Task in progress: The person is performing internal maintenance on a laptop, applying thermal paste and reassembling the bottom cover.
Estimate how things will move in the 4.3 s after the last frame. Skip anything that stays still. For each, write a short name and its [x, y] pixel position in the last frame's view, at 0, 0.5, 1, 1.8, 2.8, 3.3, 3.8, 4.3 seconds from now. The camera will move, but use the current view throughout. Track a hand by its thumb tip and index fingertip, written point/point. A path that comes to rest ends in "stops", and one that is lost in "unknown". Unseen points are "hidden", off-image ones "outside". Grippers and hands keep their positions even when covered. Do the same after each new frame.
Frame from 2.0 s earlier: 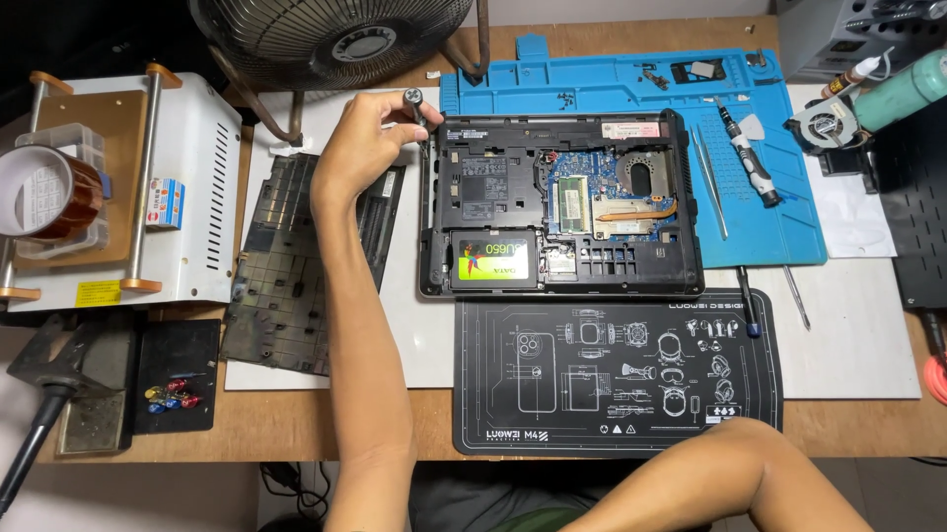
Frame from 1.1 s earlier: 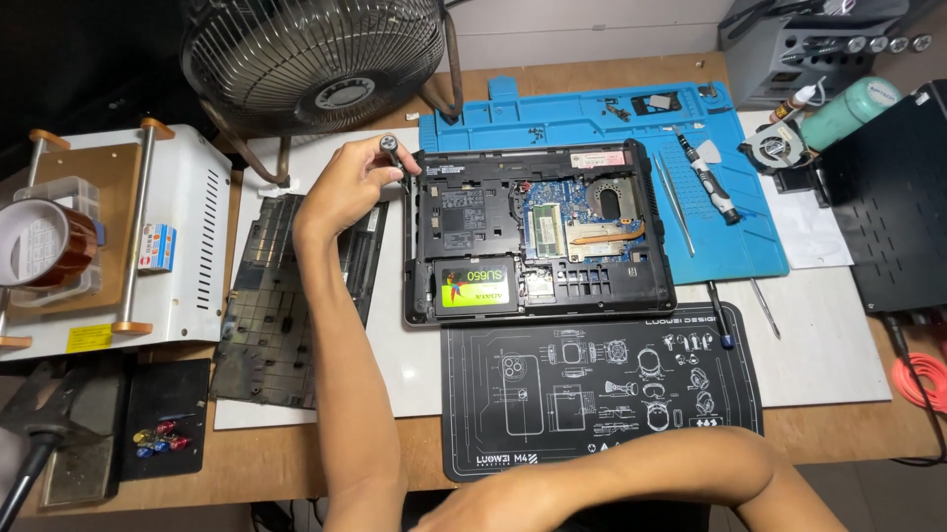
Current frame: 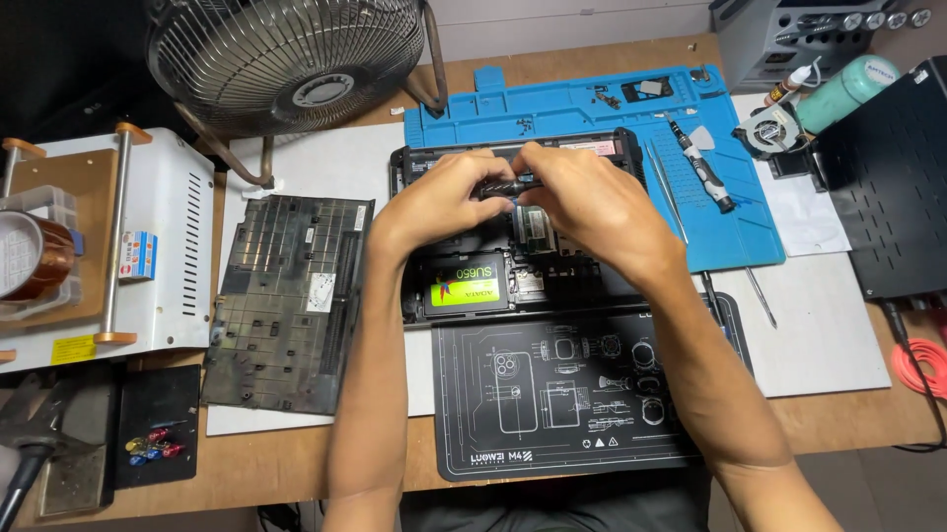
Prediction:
small dark precision screwdriver: [503, 188] [510, 190] [515, 183] [789, 161] [729, 171] stops
white and black screwdriver: [701, 166] [701, 166] [701, 166] [701, 166] [701, 166] [701, 166] [701, 166] [689, 136]
left hand: [503, 201]/[517, 185] [500, 193]/[503, 194] [499, 184]/[506, 182] [505, 177]/[510, 155] [505, 183]/[505, 161] [508, 191]/[506, 166] [493, 184]/[489, 160] [491, 186]/[487, 163]
right hand: [534, 198]/[520, 173] [514, 206]/[521, 200] [523, 199]/[528, 197] [757, 148]/[771, 135] [707, 124]/[735, 127] [584, 159]/[591, 147] [710, 148]/[714, 141] [692, 150]/[709, 147]

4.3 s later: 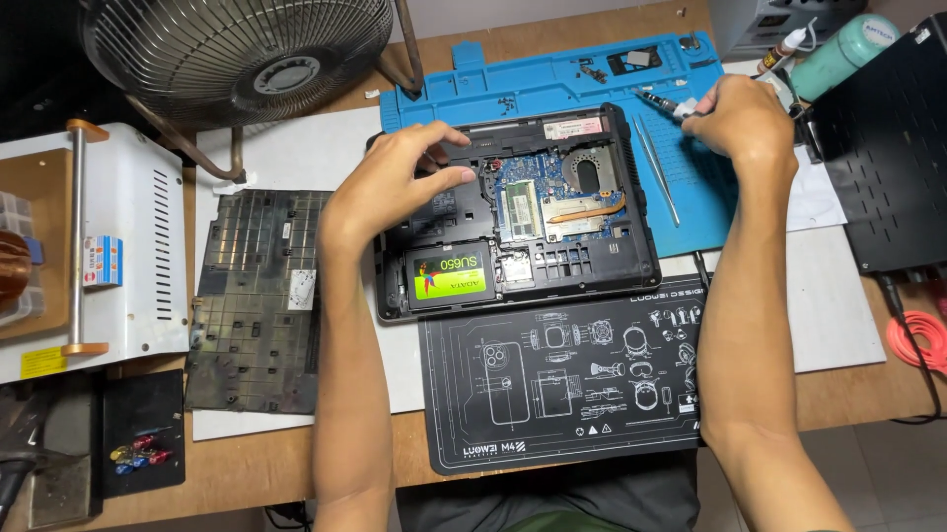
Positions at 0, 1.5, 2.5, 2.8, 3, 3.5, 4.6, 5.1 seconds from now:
white and black screwdriver: [682, 112] [577, 69] [542, 103] [545, 100] [545, 98] [544, 99] [518, 78] [544, 67]
left hand: [473, 175]/[469, 150] [485, 153]/[478, 147] [480, 158]/[475, 150] [478, 152]/[478, 153] [477, 149]/[479, 151] [477, 145]/[481, 148] [482, 151]/[479, 158] [487, 165]/[477, 164]
right hand: [685, 126]/[703, 122] [561, 66]/[571, 62] [518, 113]/[527, 103] [518, 110]/[529, 99] [522, 107]/[531, 96] [524, 104]/[538, 93] [507, 96]/[516, 61] [530, 80]/[543, 47]

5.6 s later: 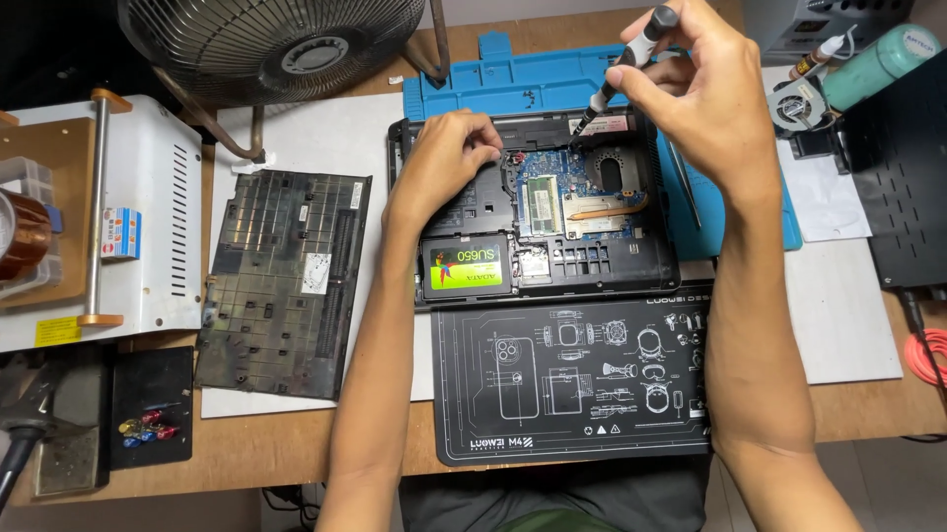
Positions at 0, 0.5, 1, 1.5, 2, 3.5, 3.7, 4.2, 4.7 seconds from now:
white and black screwdriver: [626, 68] [637, 79] [636, 82] [633, 81] [634, 79] [635, 96] [634, 93] [636, 99] [629, 94]
left hand: [499, 155]/[499, 157] [499, 155]/[498, 157] [498, 155]/[498, 157] [497, 154]/[497, 156] [495, 152]/[494, 156] [462, 137]/[460, 142] [463, 138]/[462, 142] [466, 139]/[465, 144] [481, 127]/[456, 151]
right hand: [611, 73]/[631, 41] [636, 82]/[638, 59] [631, 83]/[643, 67] [623, 74]/[645, 55] [624, 72]/[646, 55] [630, 91]/[627, 63] [604, 94]/[639, 74] [634, 101]/[635, 74] [615, 88]/[635, 72]

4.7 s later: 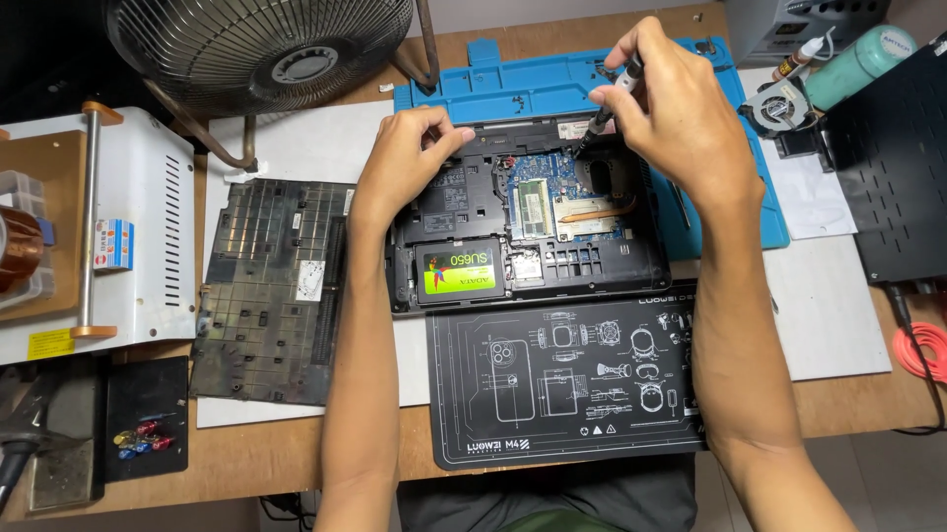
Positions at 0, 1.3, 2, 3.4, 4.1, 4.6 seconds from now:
white and black screwdriver: [616, 98] [614, 93] [629, 48] [654, 55] [650, 212] [637, 214]
left hand: [472, 132]/[447, 157] [520, 148]/[509, 147] [525, 124]/[515, 117] [548, 138]/[539, 76] [520, 102]/[527, 86] [489, 94]/[496, 83]
right hand: [602, 92]/[621, 75] [601, 109]/[618, 73] [621, 28]/[648, 8] [664, 32]/outside [653, 221]/[700, 201] [620, 231]/[670, 200]

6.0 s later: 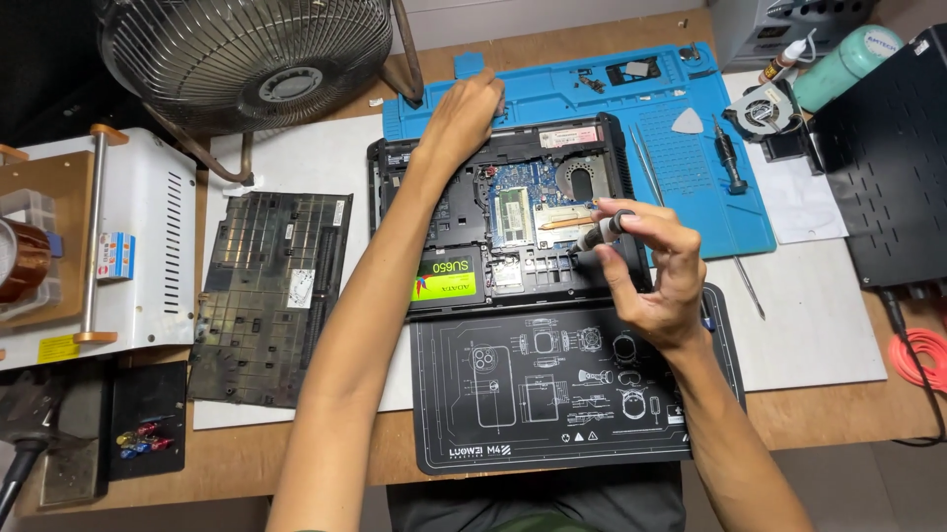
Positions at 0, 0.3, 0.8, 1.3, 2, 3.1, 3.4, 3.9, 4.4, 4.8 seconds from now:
white and black screwdriver: [601, 232] [597, 241] [599, 239] [599, 236] [643, 218] [639, 230] [634, 231] [634, 243] [631, 246] [615, 263]
left hand: [475, 108]/[490, 114] [488, 93]/[486, 100] [554, 190]/[567, 192] [535, 270]/[558, 264] [531, 272]/[547, 259] [532, 274]/[547, 262] [547, 275]/[550, 259] [566, 280]/[548, 251] [571, 282]/[550, 250] [580, 298]/[567, 250]
right hand: [602, 249]/[631, 228] [595, 251]/[629, 234] [587, 244]/[623, 228] [599, 242]/[633, 226] [642, 214]/[711, 200] [633, 223]/[707, 213] [636, 229]/[697, 209] [638, 245]/[685, 231] [634, 249]/[675, 240] [612, 269]/[654, 242]

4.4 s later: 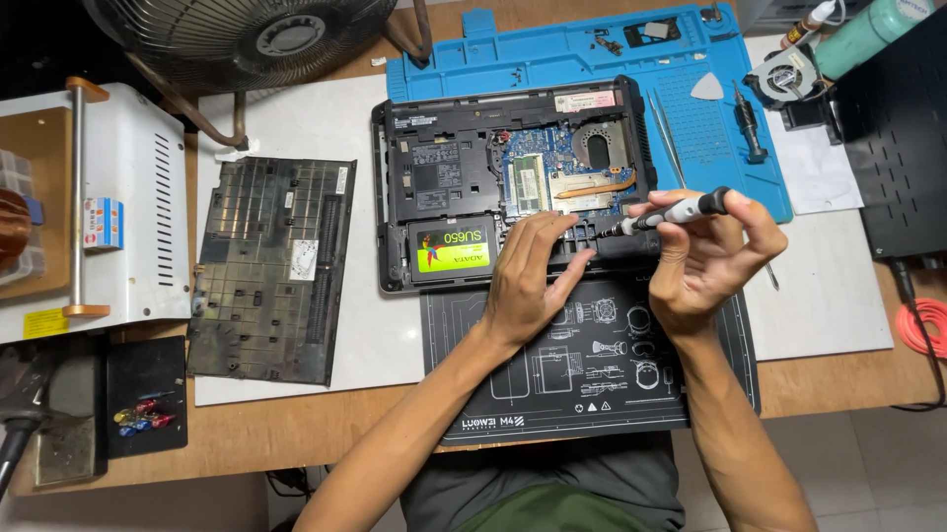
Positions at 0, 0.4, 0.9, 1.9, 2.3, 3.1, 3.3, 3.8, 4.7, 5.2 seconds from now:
white and black screwdriver: [669, 214] [649, 232] [630, 235] [626, 252] [625, 247] [623, 251] [631, 260] [630, 255] [670, 218] [718, 120]
left hand: [593, 254]/[574, 220] [601, 271]/[590, 220] [597, 268]/[592, 226] [593, 263]/[590, 255] stops
right hand: [671, 217]/[720, 206] [645, 238]/[693, 210] [618, 247]/[659, 223] [631, 265]/[664, 250] [627, 258]/[656, 251] [627, 260]/[653, 251] [619, 270]/[661, 254] [625, 263]/[662, 254] [658, 221]/[735, 196] [706, 130]/[724, 96]

